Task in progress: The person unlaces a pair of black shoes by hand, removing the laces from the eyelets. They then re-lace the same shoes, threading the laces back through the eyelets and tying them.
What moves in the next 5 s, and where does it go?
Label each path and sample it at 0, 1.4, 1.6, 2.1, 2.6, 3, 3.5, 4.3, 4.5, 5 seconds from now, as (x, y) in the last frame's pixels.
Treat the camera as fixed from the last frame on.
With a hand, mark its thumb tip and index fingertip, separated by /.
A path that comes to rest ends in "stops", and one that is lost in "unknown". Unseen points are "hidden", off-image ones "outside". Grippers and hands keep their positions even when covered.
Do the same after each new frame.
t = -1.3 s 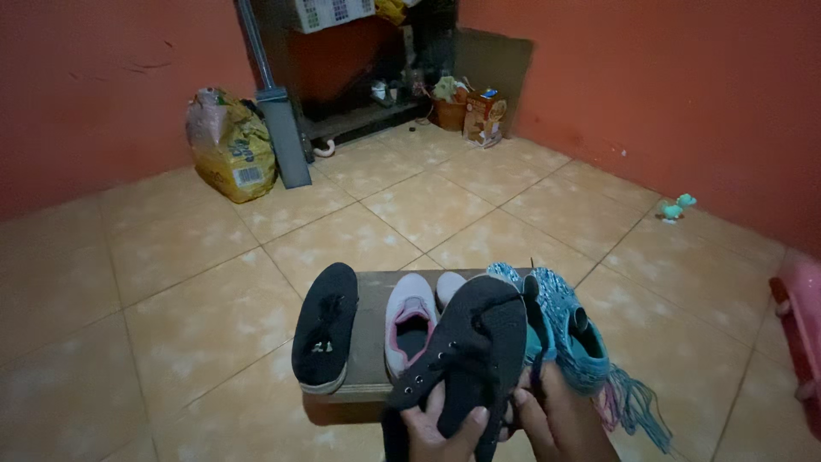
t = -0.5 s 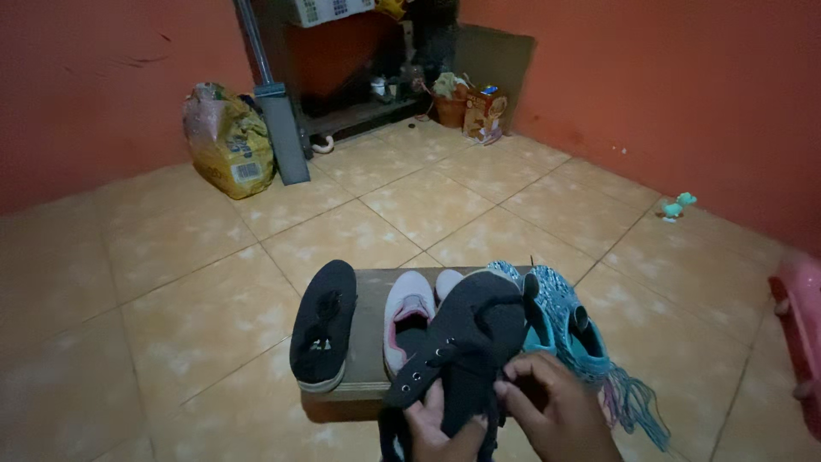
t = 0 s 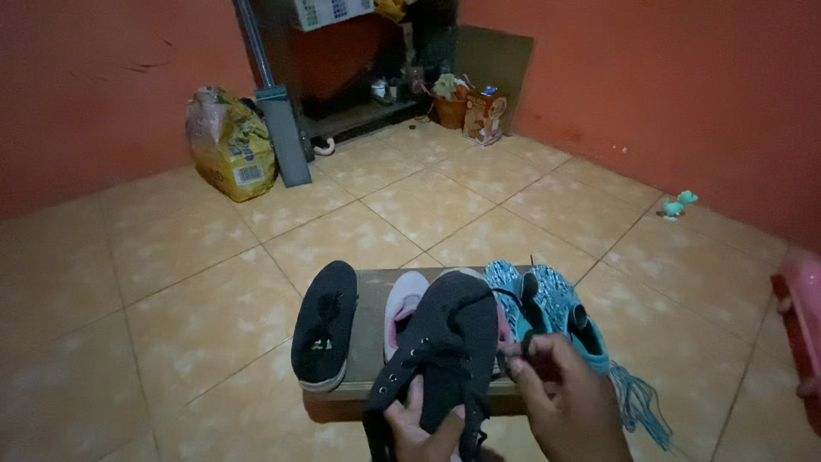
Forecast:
black canvas shoe: (440, 359) (449, 325) (448, 318) (442, 313) (445, 313) (460, 308) (465, 297) (468, 327) (461, 330) (462, 340)
black shoelace: (520, 331) (468, 321) (468, 318) (461, 311) (458, 316) (479, 295) (476, 284) (497, 309) (483, 316) (492, 323)
left hand: (456, 408)/(398, 368) (450, 346)/(463, 317) (448, 339)/(453, 308) (440, 329)/(451, 304) (442, 327)/(458, 305) (456, 316)/(473, 294) (444, 310)/(467, 290) (440, 355)/(460, 331) (435, 357)/(455, 336) (437, 361)/(454, 345)
right hand: (514, 367)/(525, 362) (468, 326)/(472, 308) (472, 327)/(481, 319) (465, 311)/(466, 307) (451, 304)/(465, 314) (482, 275)/(487, 289) (470, 279)/(475, 288) (513, 300)/(519, 294) (488, 337)/(491, 322) (497, 337)/(501, 323)

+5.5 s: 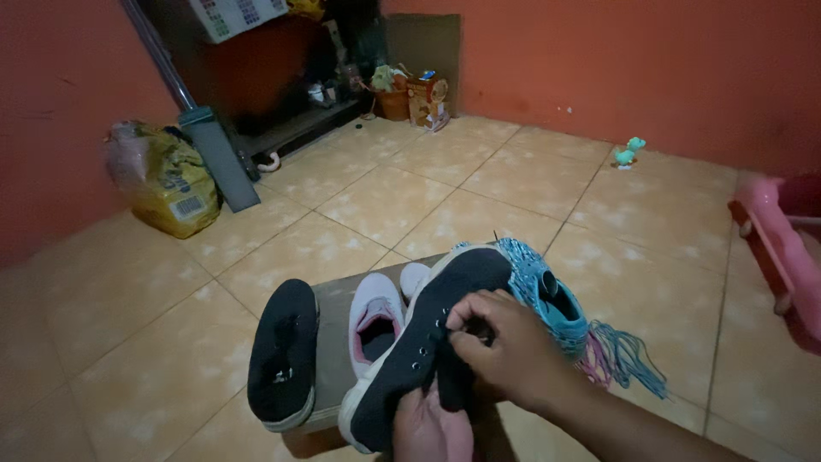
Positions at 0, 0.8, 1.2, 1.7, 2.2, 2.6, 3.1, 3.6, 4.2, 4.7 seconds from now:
black canvas shoe: (426, 346) (427, 352) (430, 360) (427, 358) (424, 358) (426, 355) (417, 359) (419, 360) (411, 364) (403, 335)
black shoelace: (452, 334) (449, 331) (447, 340) (455, 334) (449, 337) (477, 312) (440, 348) (474, 317) (438, 353) (451, 301)
left hand: (412, 368)/(429, 344) (399, 365)/(423, 339) (397, 376)/(411, 352) (401, 378)/(423, 357) (405, 380)/(440, 363) (405, 382)/(437, 369) (397, 378)/(423, 361) (395, 373)/(433, 366) (395, 379)/(423, 353) (386, 340)/(420, 319)
right hand: (455, 337)/(458, 325) (460, 331)/(463, 325) (450, 337)/(459, 337) (480, 321)/(479, 329) (458, 323)/(466, 335) (519, 252)/(518, 270) (446, 350)/(446, 338) (489, 283)/(493, 276) (448, 355)/(453, 337) (496, 283)/(503, 276)

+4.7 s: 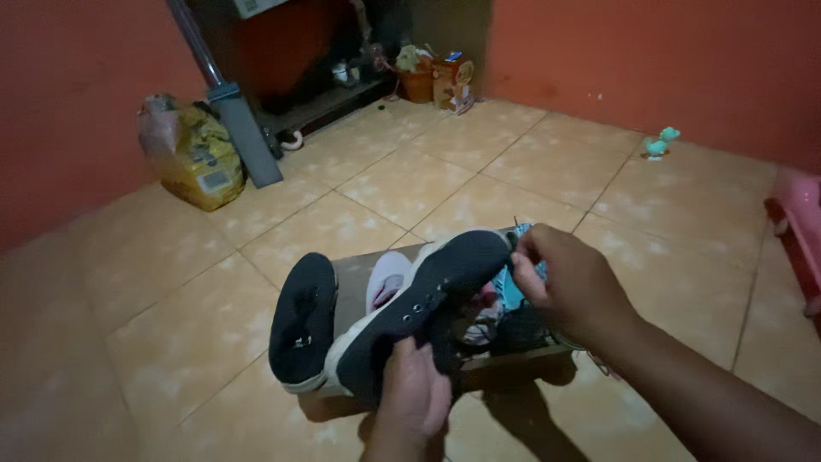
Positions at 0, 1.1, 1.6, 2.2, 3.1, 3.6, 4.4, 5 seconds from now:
black canvas shoe: (422, 312) (446, 337) (436, 336) (443, 337) (452, 332) (448, 331) (456, 341) (474, 351)
black shoelace: (472, 280) (470, 310) (460, 315) (462, 318) (464, 321) (457, 315) (456, 329) (460, 323)
left hand: (405, 315)/(440, 297) (441, 354)/(454, 341) (435, 356)/(448, 342) (439, 356)/(448, 335) (423, 337)/(448, 324) (448, 336)/(446, 326) (454, 338)/(458, 344) (457, 334)/(470, 321)
right hand: (519, 264)/(526, 258) (470, 299)/(476, 288) (450, 321)/(456, 295) (460, 323)/(475, 305) (463, 315)/(466, 298) (456, 307)/(462, 296) (468, 344)/(449, 315) (474, 339)/(452, 316)

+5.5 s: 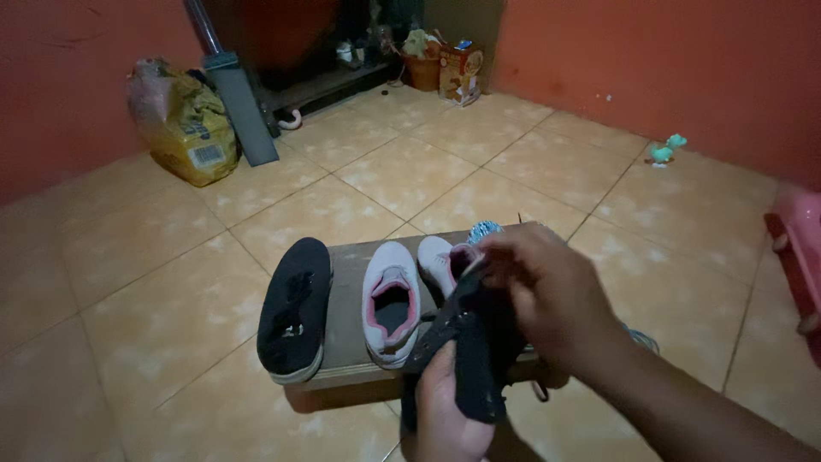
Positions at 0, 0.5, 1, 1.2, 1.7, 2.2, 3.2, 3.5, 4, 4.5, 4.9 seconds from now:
black canvas shoe: (470, 338) (446, 315) (449, 308) (455, 307) (457, 309) (455, 313) (450, 302) (455, 298) (461, 300) (457, 312) (459, 305)
black shoelace: (484, 293) (458, 307) (474, 296) (479, 294) (488, 294) (507, 291) (525, 259) (500, 287) (494, 290) (524, 279) (497, 296)
left hand: (449, 342)/(473, 318) (417, 326)/(444, 302) (425, 316)/(452, 297) (431, 314)/(459, 296) (449, 320)/(461, 301) (445, 326)/(450, 310) (432, 311)/(454, 292) (425, 311)/(453, 288) (432, 313)/(458, 290) (429, 322)/(453, 299) (429, 318)/(455, 291)
right hand: (509, 273)/(485, 244) (527, 305)/(502, 277) (520, 348)/(520, 333) (502, 317)/(508, 295) (510, 294)/(513, 292) (534, 282)/(532, 281) (563, 243)/(557, 247) (559, 262)/(531, 259) (520, 293)/(503, 286) (551, 264)/(540, 229) (518, 321)/(499, 291)

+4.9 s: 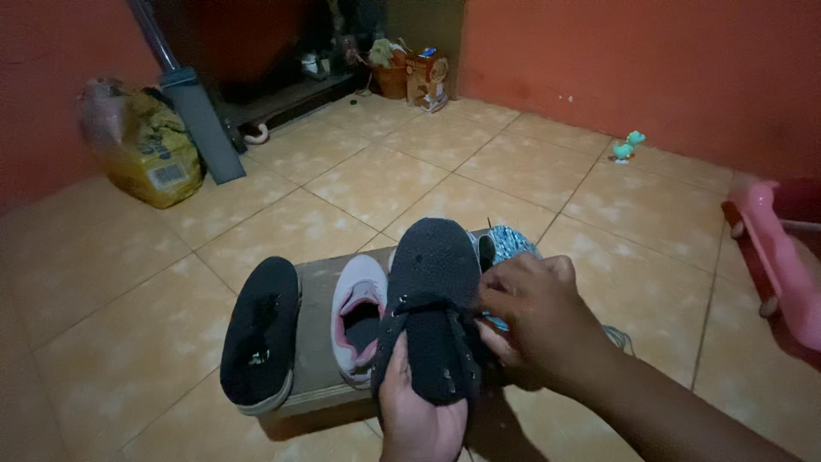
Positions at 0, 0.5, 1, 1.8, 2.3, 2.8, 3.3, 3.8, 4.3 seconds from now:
black canvas shoe: (428, 318) (425, 316) (437, 325) (436, 327) (443, 329) (445, 338) (439, 334) (434, 338) (446, 329)
black shoelace: (464, 308) (502, 270) (520, 246) (464, 322) (469, 324) (472, 332) (475, 322) (491, 311) (446, 341)
left hand: (398, 334)/(424, 304) (399, 339)/(422, 314) (411, 333)/(435, 304) (446, 333)/(433, 291) (458, 338)/(449, 300) (462, 353)/(453, 321) (443, 338)/(448, 320) (424, 344)/(446, 335) (451, 362)/(462, 349)
right hand: (487, 333)/(466, 303) (543, 245)/(550, 242) (576, 241)/(579, 231) (469, 357)/(479, 333) (484, 337)/(482, 318) (486, 354)/(489, 330) (496, 326)/(504, 314) (526, 324)/(533, 311) (465, 376)/(458, 362)

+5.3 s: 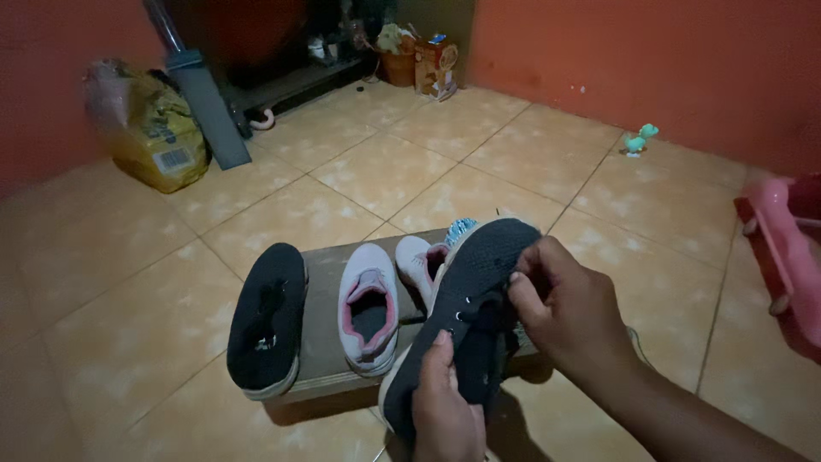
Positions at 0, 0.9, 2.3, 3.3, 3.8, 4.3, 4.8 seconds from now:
black canvas shoe: (464, 326) (461, 324) (449, 339) (444, 346) (440, 352) (449, 348) (443, 354)
black shoelace: (493, 298) (505, 287) (485, 289) (487, 293) (483, 309) (499, 278) (465, 328)
left hand: (437, 336)/(466, 318) (439, 329)/(468, 317) (429, 339)/(451, 327) (433, 343)/(454, 335) (435, 339)/(466, 332) (431, 342)/(451, 347) (440, 343)/(468, 347)
right hand: (513, 281)/(526, 273) (539, 269)/(535, 252) (521, 277)/(513, 262) (503, 281)/(506, 267) (510, 314)/(481, 275) (533, 252)/(534, 239) (458, 346)/(460, 321)

